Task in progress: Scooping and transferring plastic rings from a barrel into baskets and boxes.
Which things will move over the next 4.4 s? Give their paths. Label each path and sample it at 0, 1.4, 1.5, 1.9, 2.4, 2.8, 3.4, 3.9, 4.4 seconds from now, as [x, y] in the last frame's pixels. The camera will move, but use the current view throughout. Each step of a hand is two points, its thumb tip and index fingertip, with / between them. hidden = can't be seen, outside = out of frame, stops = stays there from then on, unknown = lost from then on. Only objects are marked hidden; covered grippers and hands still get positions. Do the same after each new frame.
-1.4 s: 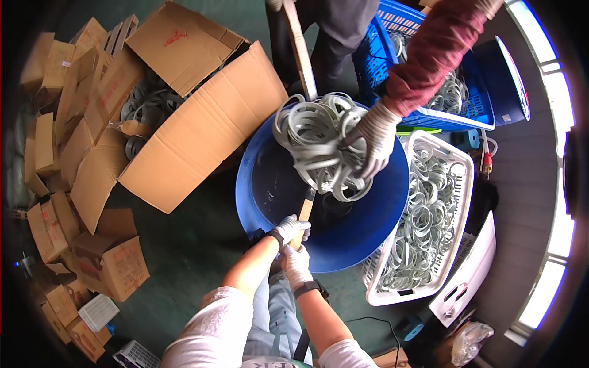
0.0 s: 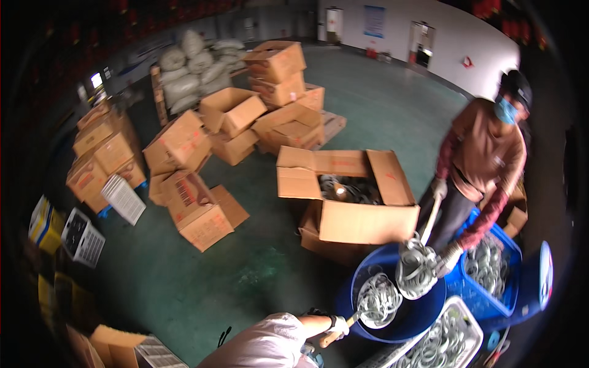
wire strainer with wooden handle: [365, 311] [364, 308] [364, 308] [367, 316] [366, 316] [366, 314] [367, 316] [362, 316] [383, 346]
left hand: [350, 333]/[346, 335] [340, 331]/[337, 332] [341, 332]/[337, 333] [343, 338]/[338, 339] [340, 340]/[335, 341] [335, 336]/[331, 336] [330, 334]/[328, 333] [319, 333]/[317, 332] [336, 353]/[334, 349]

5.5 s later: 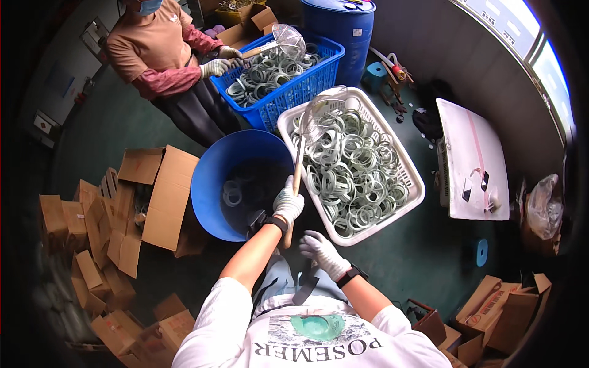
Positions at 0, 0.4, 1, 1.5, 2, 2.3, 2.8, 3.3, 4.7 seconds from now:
wire strainer with wooden handle: [306, 136] [283, 147] [244, 200] [250, 200] [256, 178] [240, 190] [245, 205] [241, 200] [249, 212]
left hand: [298, 196]/[289, 176] [294, 207]/[289, 193] [246, 233]/[249, 231] [235, 283]/[235, 283] [255, 292]/[255, 292] [259, 289]/[260, 290] [256, 283]/[257, 284] [251, 284]/[252, 286] [247, 295]/[246, 296]
right hand: [307, 239]/[306, 233] [274, 243]/[272, 240] [262, 233]/[263, 235] [265, 200]/[265, 200] [277, 191]/[278, 187] [272, 188]/[272, 186] [280, 205]/[280, 202] [281, 202]/[280, 201] [273, 225]/[273, 227]

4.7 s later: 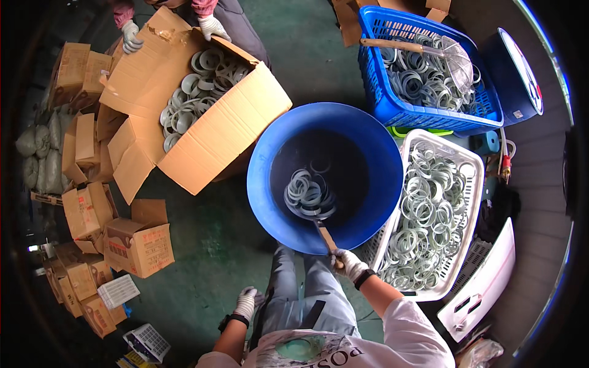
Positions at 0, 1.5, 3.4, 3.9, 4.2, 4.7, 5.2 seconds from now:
wire strainer with wooden handle: [316, 214] [314, 208] [319, 250] [352, 292] [366, 302] [354, 299] [336, 302]
left hand: [255, 289]/[251, 286] [219, 262]/[220, 255] [216, 243]/[216, 240] [239, 252]/[238, 249] [254, 284]/[253, 281] [239, 303]/[238, 300] [233, 303]/[234, 302]
right hand: [333, 250]/[331, 252] [291, 242]/[288, 241] [303, 322]/[309, 309] [335, 357]/[341, 341] [354, 355]/[359, 342] [351, 337]/[353, 328] [342, 341]/[341, 338]

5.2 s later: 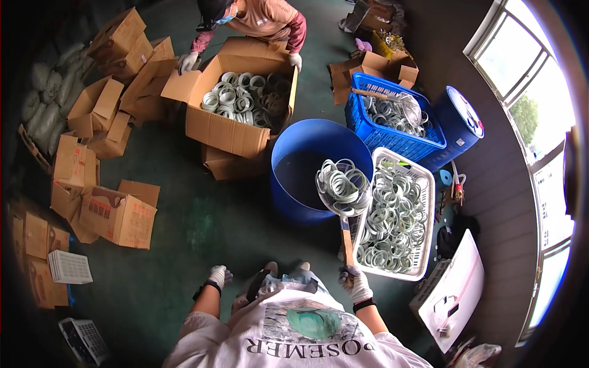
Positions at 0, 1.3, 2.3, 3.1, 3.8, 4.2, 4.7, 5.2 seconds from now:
wire strainer with wooden handle: [344, 210] [347, 199] [425, 212] [401, 214] stops
large open cardboard box of plastic rings: [239, 99] [238, 77] [260, 80] [264, 100] [259, 94] [259, 94] [259, 91] [272, 85]
left hand: [224, 266]/[226, 267] [238, 106]/[231, 102] [233, 91]/[234, 96] [222, 107]/[227, 112] [208, 89]/[216, 93] [209, 87]/[218, 92] [213, 88]/[223, 93] unknown
right hand: [349, 267]/[347, 268] [350, 247]/[349, 245] [394, 246]/[406, 240] [282, 110]/[292, 105] [262, 114]/[275, 115] [276, 108]/[288, 114] [322, 90]/[314, 99] [342, 93]/[333, 102]

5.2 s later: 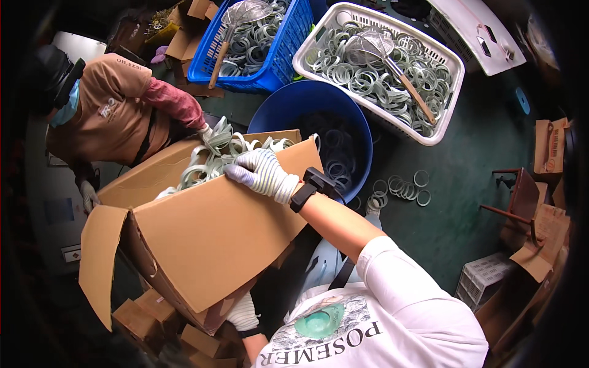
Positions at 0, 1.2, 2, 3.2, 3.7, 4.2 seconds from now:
large open cardboard box of plastic rings: [204, 225] [233, 219] [228, 224] [220, 227] [203, 230] [201, 223]
right hand: [227, 173]/[241, 180] [305, 163]/[310, 180] [283, 178]/[289, 194] [263, 260]/[259, 241] [234, 258]/[235, 247] [223, 263]/[225, 263]

